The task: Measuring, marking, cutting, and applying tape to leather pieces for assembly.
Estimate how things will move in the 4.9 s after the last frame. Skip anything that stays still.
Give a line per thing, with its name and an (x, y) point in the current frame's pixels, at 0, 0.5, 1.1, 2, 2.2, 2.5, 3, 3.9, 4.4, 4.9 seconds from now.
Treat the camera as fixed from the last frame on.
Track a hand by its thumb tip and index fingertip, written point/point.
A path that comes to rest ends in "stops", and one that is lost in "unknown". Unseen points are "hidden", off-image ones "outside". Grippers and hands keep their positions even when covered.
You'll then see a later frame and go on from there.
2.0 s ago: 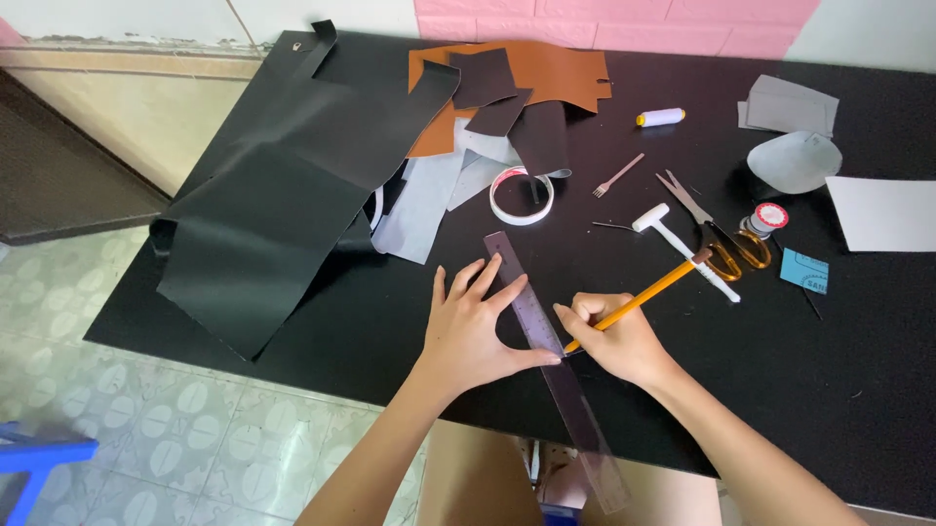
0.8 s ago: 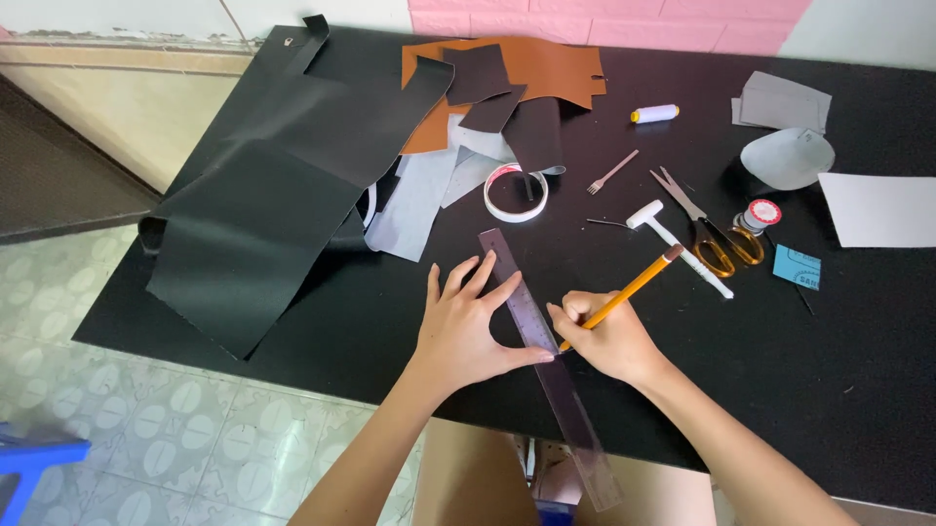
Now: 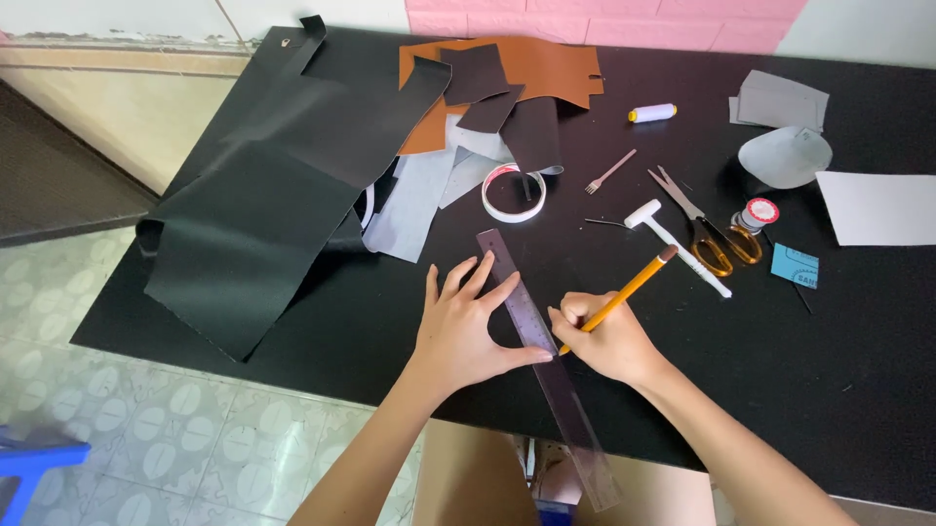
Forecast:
translucent purple ruler: (546, 364) (531, 361) (508, 356) (481, 378) (465, 363) (467, 362) (465, 370) (508, 338) (513, 326) (513, 322)
orange pencil: (619, 300) (648, 353) (605, 362) (621, 272) (622, 272) (624, 269) (625, 264) (615, 285) (601, 290) (599, 291)
folded black leather piece with grey flap: (537, 327) (537, 327) (569, 303) (573, 317) stops
left hand: (548, 358)/(515, 277) (537, 365)/(517, 272) (485, 303)/(465, 265) (517, 296)/(497, 262) (505, 270)/(503, 263) (505, 329)/(506, 259) (444, 448)/(474, 404) (518, 348)/(490, 277) (536, 357)/(505, 285) (538, 356)/(505, 285)
right hand: (548, 312)/(582, 341) (572, 303)/(569, 320) (564, 321)/(580, 298) (540, 265)/(557, 287) (541, 264)/(559, 285) (545, 258)/(555, 281) (551, 253)/(563, 277) (528, 274)/(537, 285) (525, 285)/(539, 301) (524, 286)/(539, 303)

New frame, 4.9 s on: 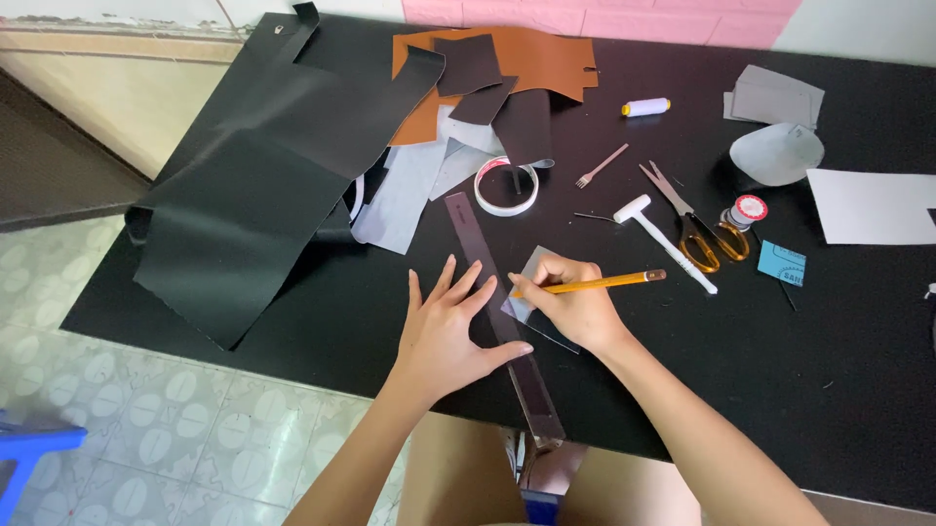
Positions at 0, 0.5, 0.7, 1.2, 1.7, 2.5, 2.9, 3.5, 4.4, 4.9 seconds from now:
translucent purple ruler: (502, 316) (503, 314) (503, 315) (501, 315) (502, 314) (489, 346) (527, 327) (563, 322) (571, 323) (572, 324)
orange pencil: (588, 285) (587, 287) (587, 289) (590, 278) (587, 281) (609, 360) (695, 367) (684, 297) (666, 283) (665, 284)
folded black leather piece with grey flap: (540, 316) (540, 316) (540, 316) (540, 316) (540, 316) (560, 308) (563, 324) stops
left hand: (526, 350)/(494, 278) (530, 350)/(494, 283) (530, 351)/(494, 284) (529, 348)/(493, 281) (528, 348)/(493, 281) (497, 443)/(526, 410) (556, 383)/(565, 381) (579, 346)/(545, 289) (597, 363)/(569, 298) (601, 363)/(572, 297)
right hand: (513, 280)/(528, 297) (518, 282)/(530, 298) (515, 279)/(529, 300) (532, 292)/(548, 310) (511, 275)/(527, 298) (575, 313)/(578, 296) (657, 278)/(609, 281) (608, 250)/(610, 284) (590, 266)/(608, 299) (590, 269)/(601, 297)

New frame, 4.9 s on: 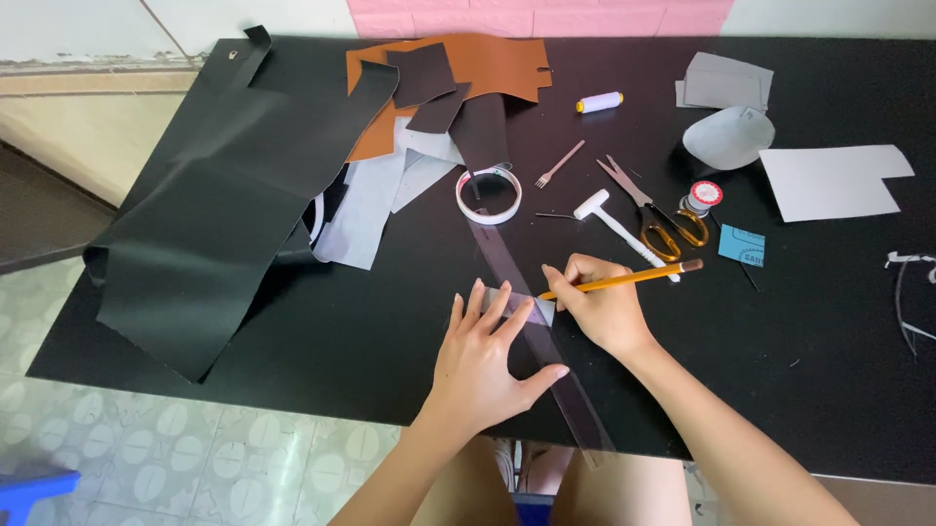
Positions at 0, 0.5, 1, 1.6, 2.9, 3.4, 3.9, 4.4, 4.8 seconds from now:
translucent purple ruler: (532, 329) (534, 328) (533, 329) (534, 329) (534, 328) (534, 329) (534, 330) (526, 329) (453, 294)
orange pencil: (620, 281) (620, 285) (621, 285) (620, 287) (629, 285) (620, 293) (626, 291) (655, 284) (572, 268)
folded black leather piece with grey flap: (525, 330) (525, 330) (525, 330) (525, 330) (525, 330) (525, 330) (525, 330) (525, 330) (465, 317)
left hand: (563, 366)/(531, 302) (562, 367)/(535, 302) (560, 368)/(535, 302) (561, 367)/(536, 302) (560, 368)/(535, 302) (559, 369)/(535, 302) (559, 369)/(534, 303) (550, 367)/(524, 304) (437, 351)/(473, 309)
right hand: (547, 271)/(560, 299) (545, 273)/(564, 302) (547, 270)/(563, 301) (548, 271)/(563, 302) (558, 280)/(573, 314) (546, 271)/(561, 306) (558, 282)/(575, 315) (580, 259)/(585, 300) (565, 277)/(589, 272)

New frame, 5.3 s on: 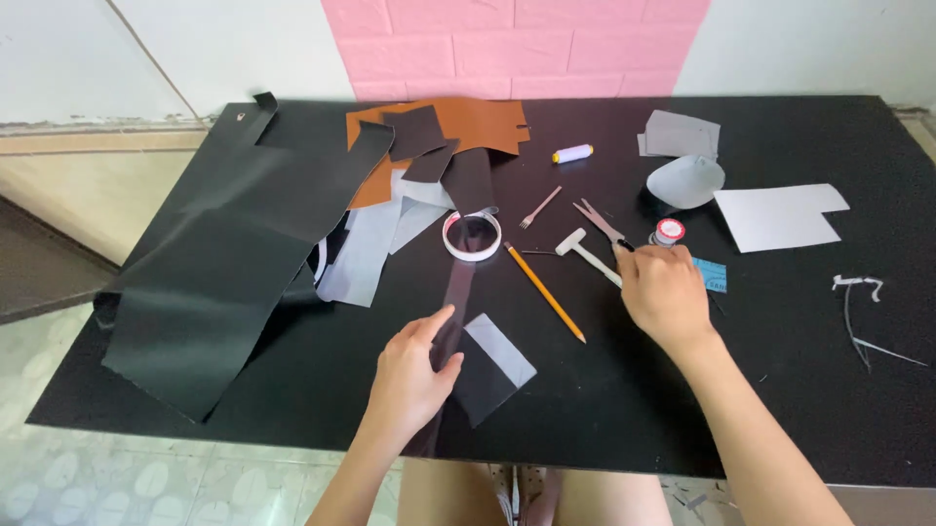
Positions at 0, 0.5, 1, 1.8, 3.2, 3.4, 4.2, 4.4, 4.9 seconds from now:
translucent purple ruler: (450, 321) (417, 299) (413, 308) stops
folded black leather piece with grey flap: (487, 368) (487, 368) (493, 363) (502, 215) (514, 230) stops
scissors with orange and black handles: (619, 241) (622, 245) (639, 245) (601, 220) (571, 246) stops
left hand: (458, 358)/(451, 308) (444, 328)/(435, 307) (491, 372)/(478, 339) (511, 203)/(499, 217) (529, 221)/(511, 247) stops
right hand: (622, 264)/(633, 269) (647, 274)/(651, 252) (668, 276)/(646, 239) (598, 251)/(590, 234) (567, 283)/(566, 255) (566, 286)/(567, 259) stops

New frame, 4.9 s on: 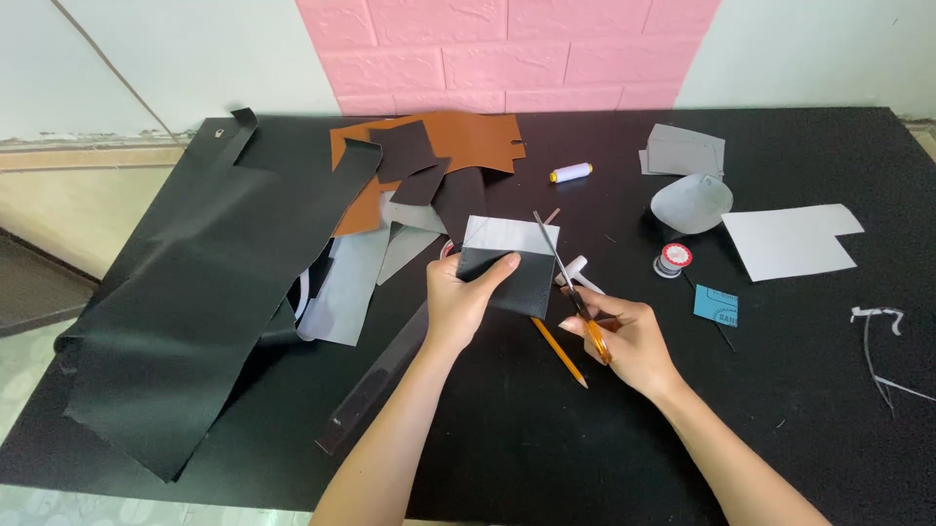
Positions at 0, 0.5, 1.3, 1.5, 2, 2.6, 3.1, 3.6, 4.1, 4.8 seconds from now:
folded black leather piece with grey flap: (509, 266) (517, 270) (515, 270) (514, 270) (551, 312) (551, 288) (515, 253) stops
scissors with orange and black handles: (575, 294) (577, 291) (576, 293) (578, 290) (614, 270) (612, 277) (604, 285) (587, 294) stops
left hand: (524, 256)/(508, 279) (528, 264)/(512, 283) (535, 261)/(519, 280) (533, 260)/(517, 277) (569, 321)/(549, 304) (557, 281)/(545, 275) (516, 252)/(509, 264) (521, 260)/(511, 272) stops
right hand: (565, 329)/(568, 292) (568, 322)/(569, 287) (561, 323)/(571, 289) (564, 321)/(574, 290) (589, 297)/(599, 270) (575, 311)/(589, 280) (588, 299)/(585, 292) (576, 315)/(570, 295) stops

